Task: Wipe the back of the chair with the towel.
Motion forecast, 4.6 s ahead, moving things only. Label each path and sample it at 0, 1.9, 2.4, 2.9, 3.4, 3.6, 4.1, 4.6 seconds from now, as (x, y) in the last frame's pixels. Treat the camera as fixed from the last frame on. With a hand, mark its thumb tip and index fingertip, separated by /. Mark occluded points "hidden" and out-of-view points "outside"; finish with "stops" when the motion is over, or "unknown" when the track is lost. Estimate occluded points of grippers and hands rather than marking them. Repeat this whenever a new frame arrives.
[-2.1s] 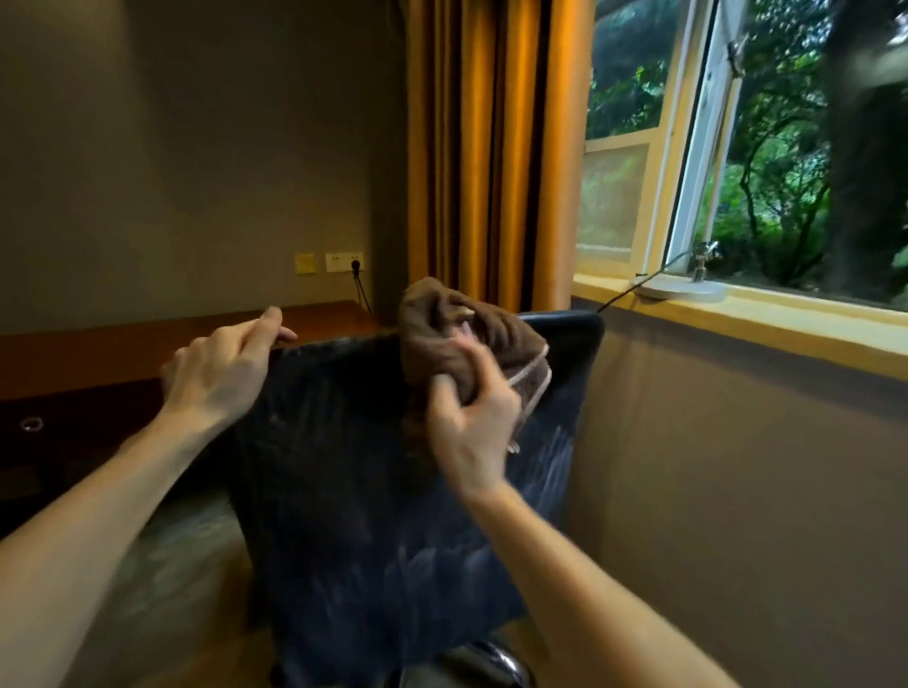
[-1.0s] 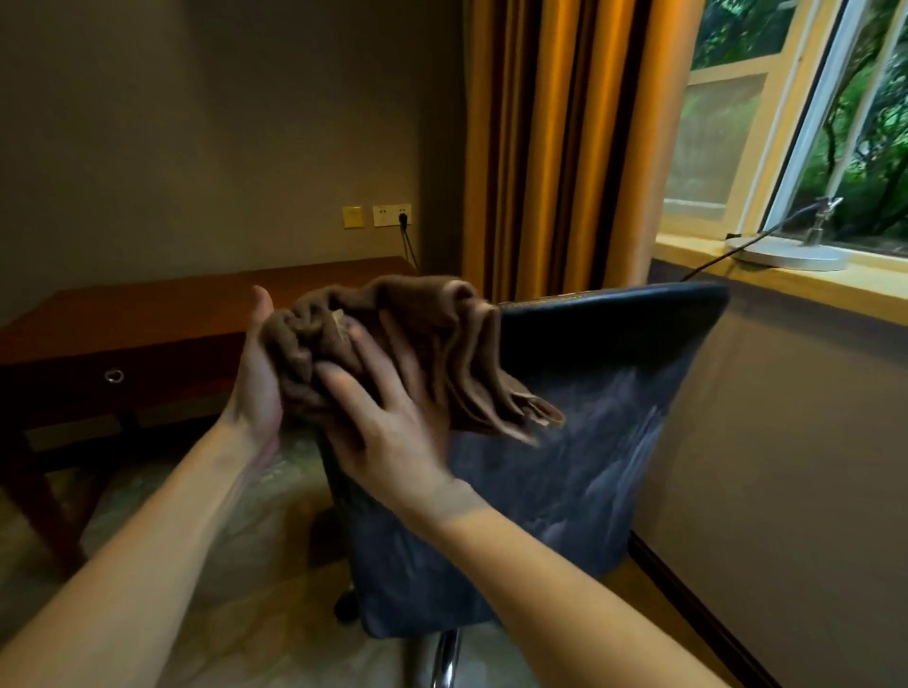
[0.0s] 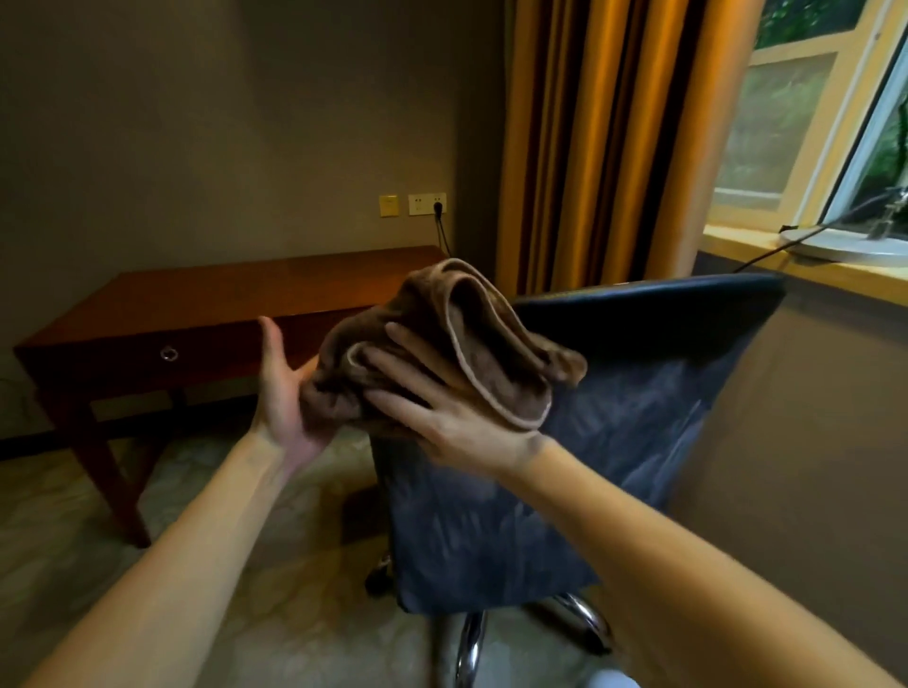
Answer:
brown towel: (440, 357) (464, 519) (541, 313) (503, 410) (478, 503) (515, 433) (578, 318) (523, 520)
black swivel office chair: (546, 447) (517, 426) (529, 453) (532, 417) (510, 411) (525, 421) (516, 425) (512, 396)
left hand: (265, 313)/(373, 324) (333, 397)/(381, 395) (366, 401)/(390, 398) (361, 393)/(374, 399) (342, 389)/(348, 386) (372, 414)/(338, 409) (413, 413)/(343, 416) (401, 415)/(335, 416)
right hand: (404, 402)/(376, 372) (429, 557)/(400, 545) (480, 378)/(482, 315) (467, 451)/(459, 420) (459, 523)/(437, 509) (497, 465)/(479, 438) (521, 385)/(536, 326) (520, 541)/(493, 517)

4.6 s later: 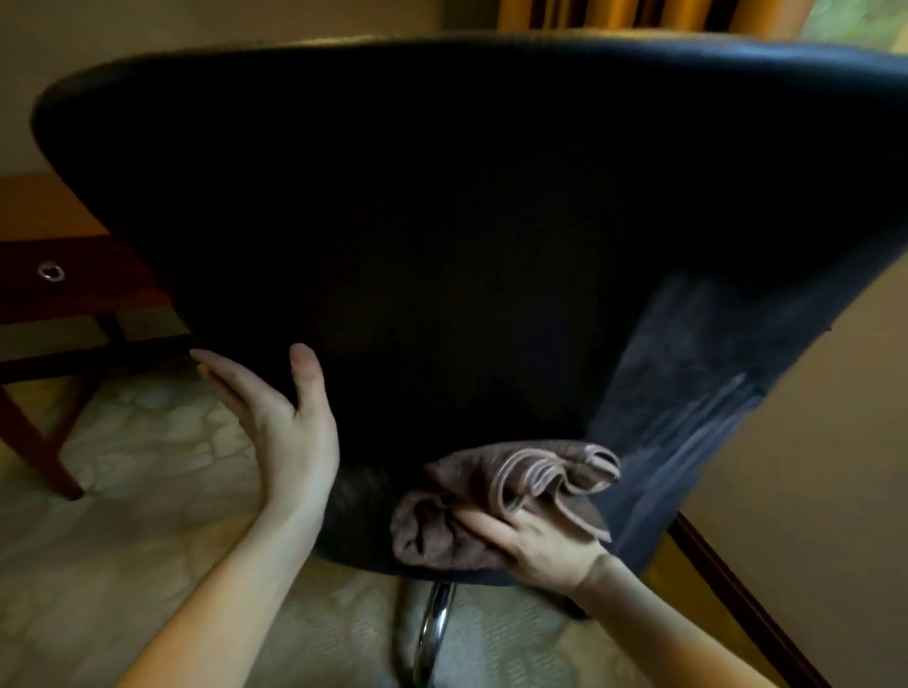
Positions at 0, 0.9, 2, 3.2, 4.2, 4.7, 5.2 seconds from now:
brown towel: (499, 499) (741, 148) (578, 465) (607, 514) (740, 332) (682, 493) (606, 496)
black swivel office chair: (490, 326) (459, 388) (471, 351) (510, 344) (473, 346) (492, 357) (509, 368)
left hand: (301, 351)/(201, 350) (283, 345)/(246, 313) (322, 357)/(255, 328) (415, 345)/(321, 328) (217, 427)/(214, 406) (292, 449)/(304, 432) (357, 481)/(356, 455)
right hand: (493, 527)/(459, 495) (634, 288)/(630, 175) (573, 492)/(541, 466) (577, 546)/(569, 499) (659, 406)/(726, 341) (663, 510)/(688, 473) (550, 500)/(619, 477)

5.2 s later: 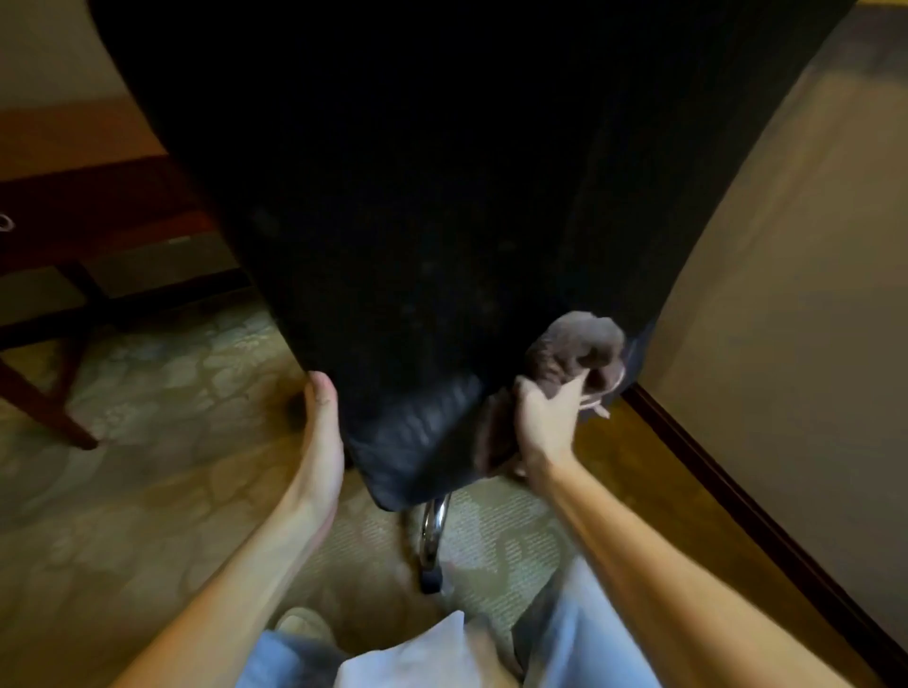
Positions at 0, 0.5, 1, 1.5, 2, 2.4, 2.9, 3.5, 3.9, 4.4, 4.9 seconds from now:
brown towel: (565, 372) (512, 420) (529, 199) (416, 358) (280, 328) (330, 412) (258, 272) (409, 484) (327, 386) (325, 431) (373, 501)
black swivel office chair: (461, 255) (519, 240) (503, 249) (470, 243) (419, 228) (405, 237) (415, 248) (349, 262) (391, 264) (403, 284) (341, 314)
left hand: (318, 367)/(326, 357) (346, 364)/(385, 344) (272, 318)/(353, 292) (141, 338)/(274, 321) (101, 350)/(223, 314) (110, 352)/(268, 341) (125, 346)/(205, 330) (126, 354)/(268, 358) (215, 370)/(264, 390) (224, 387)/(288, 400) (190, 392)/(273, 392)
right hand: (512, 380)/(579, 355) (521, 446)/(516, 403) (443, 291)/(493, 161) (389, 384)/(365, 367) (244, 363)/(210, 316) (311, 433)/(282, 418) (246, 328)/(189, 271) (409, 502)/(364, 492) (312, 400)/(273, 379) (308, 456)/(298, 450) (366, 531)/(358, 520)

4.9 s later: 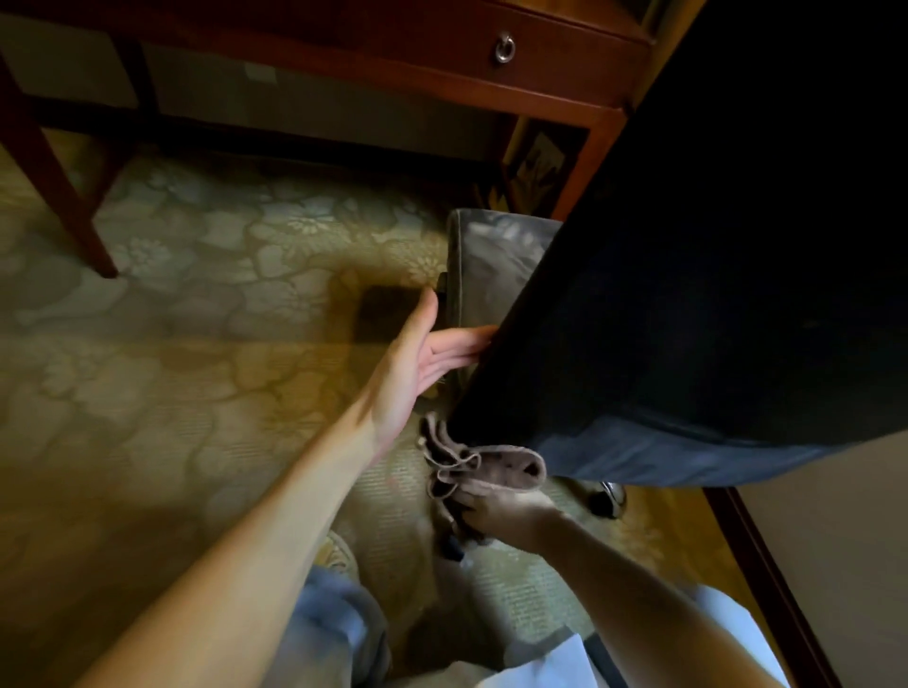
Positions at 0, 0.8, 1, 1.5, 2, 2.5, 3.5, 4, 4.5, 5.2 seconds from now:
brown towel: (475, 471) (654, 365) (570, 409) (514, 467) outside (589, 435) (564, 456) (879, 452) (675, 455) (738, 498)
black swivel office chair: (695, 284) (821, 252) (752, 257) (725, 246) (789, 224) (692, 255) (698, 253) (731, 252) (729, 275) (768, 278)
left hand: (428, 302)/(497, 334) (520, 306)/(527, 327) (506, 297)/(494, 330) (499, 276)/(478, 280) (497, 282)/(455, 287) (504, 321)/(437, 284) (491, 263)/(412, 262) (567, 324)/(506, 362) (628, 351)/(574, 396) (651, 361)/(612, 409)
right hand: (464, 502)/(449, 484) (629, 389)/(619, 363) (570, 424)/(555, 417) (512, 491)/(494, 473) (881, 344)/(902, 300) (587, 452)/(568, 436) (540, 482)/(543, 461) (861, 470)/(845, 427) (675, 467)/(669, 441) (719, 512)/(721, 463)

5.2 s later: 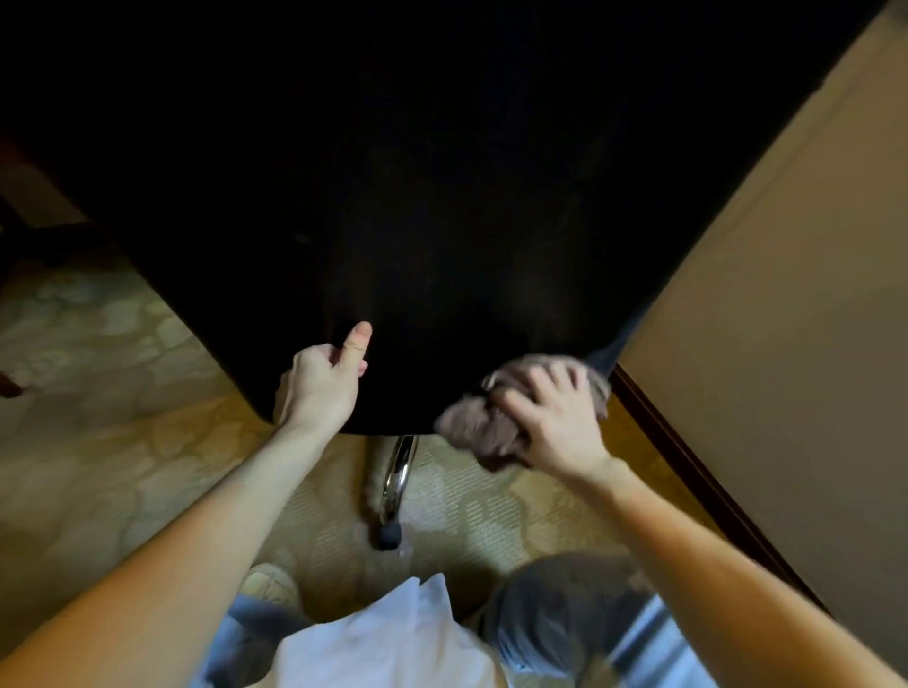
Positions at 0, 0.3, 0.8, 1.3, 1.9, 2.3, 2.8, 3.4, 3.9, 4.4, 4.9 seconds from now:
brown towel: (514, 409) (584, 292) (507, 425) (548, 430) (570, 346) (519, 434) (572, 467) (637, 322) outside (396, 178) outside
black swivel office chair: (440, 213) (429, 208) (443, 210) (427, 199) (417, 203) (414, 215) (430, 201) (396, 138) (334, 189) (288, 249) (193, 172)
left hand: (361, 316)/(365, 368) (354, 317)/(356, 354) (344, 313)/(350, 344) (328, 308)/(333, 340) (350, 295)/(349, 312) (343, 286)/(350, 310) (360, 290)/(364, 317) (220, 209)/(231, 242) (173, 59)/(181, 63) outside unknown
right hand: (500, 427)/(494, 383) (560, 282)/(564, 254) (501, 423)/(498, 404) (544, 441)/(547, 395) (572, 350)/(598, 327) (525, 440)/(537, 413) (579, 461)/(590, 440) (644, 299)/(665, 294) outside (336, 327)/(390, 206) outside

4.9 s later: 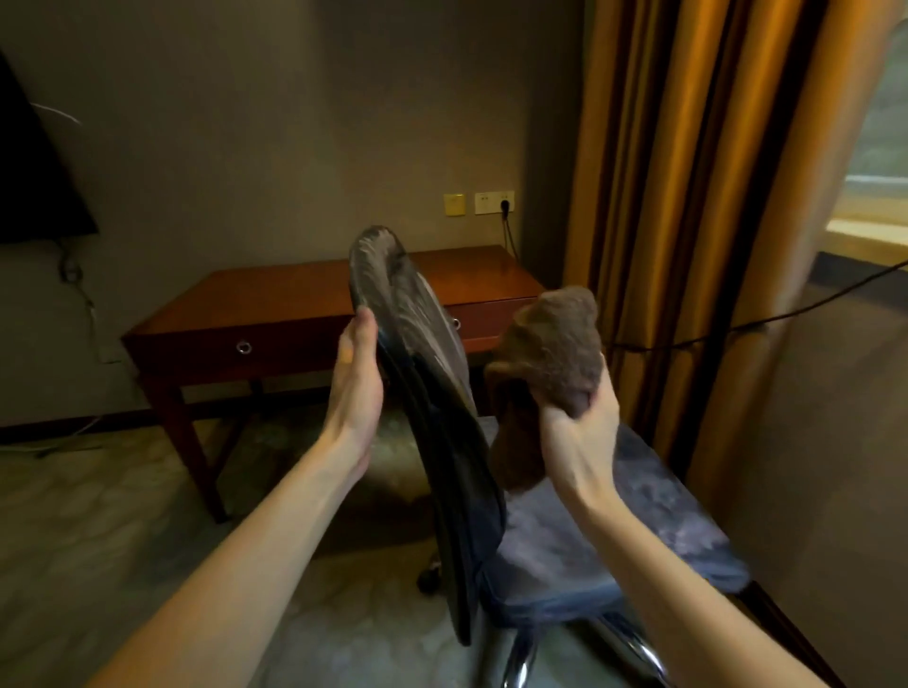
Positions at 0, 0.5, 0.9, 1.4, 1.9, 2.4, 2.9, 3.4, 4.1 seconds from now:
brown towel: (542, 376) (492, 402) (497, 411) (543, 440) (518, 434) (457, 447) (440, 471) (397, 514) (381, 552)
black swivel office chair: (490, 475) (470, 461) (453, 463) (457, 482) (445, 492) (451, 568) (457, 597) (457, 528) (470, 497)
left hand: (363, 309)/(361, 308) (394, 354)/(356, 321) (403, 371)/(355, 337) (402, 379)/(366, 343) (396, 389)/(368, 367) (397, 416)/(400, 425) (398, 435)/(388, 424) (375, 424)/(347, 366) (369, 409)/(349, 364)
right hand: (542, 396)/(558, 343) (495, 403)/(516, 353) (497, 405)/(520, 360) (541, 437)/(572, 383) (519, 424)/(547, 373) (454, 468)/(479, 407) (445, 510)/(452, 425) (390, 545)/(387, 502) (389, 548)/(385, 517)

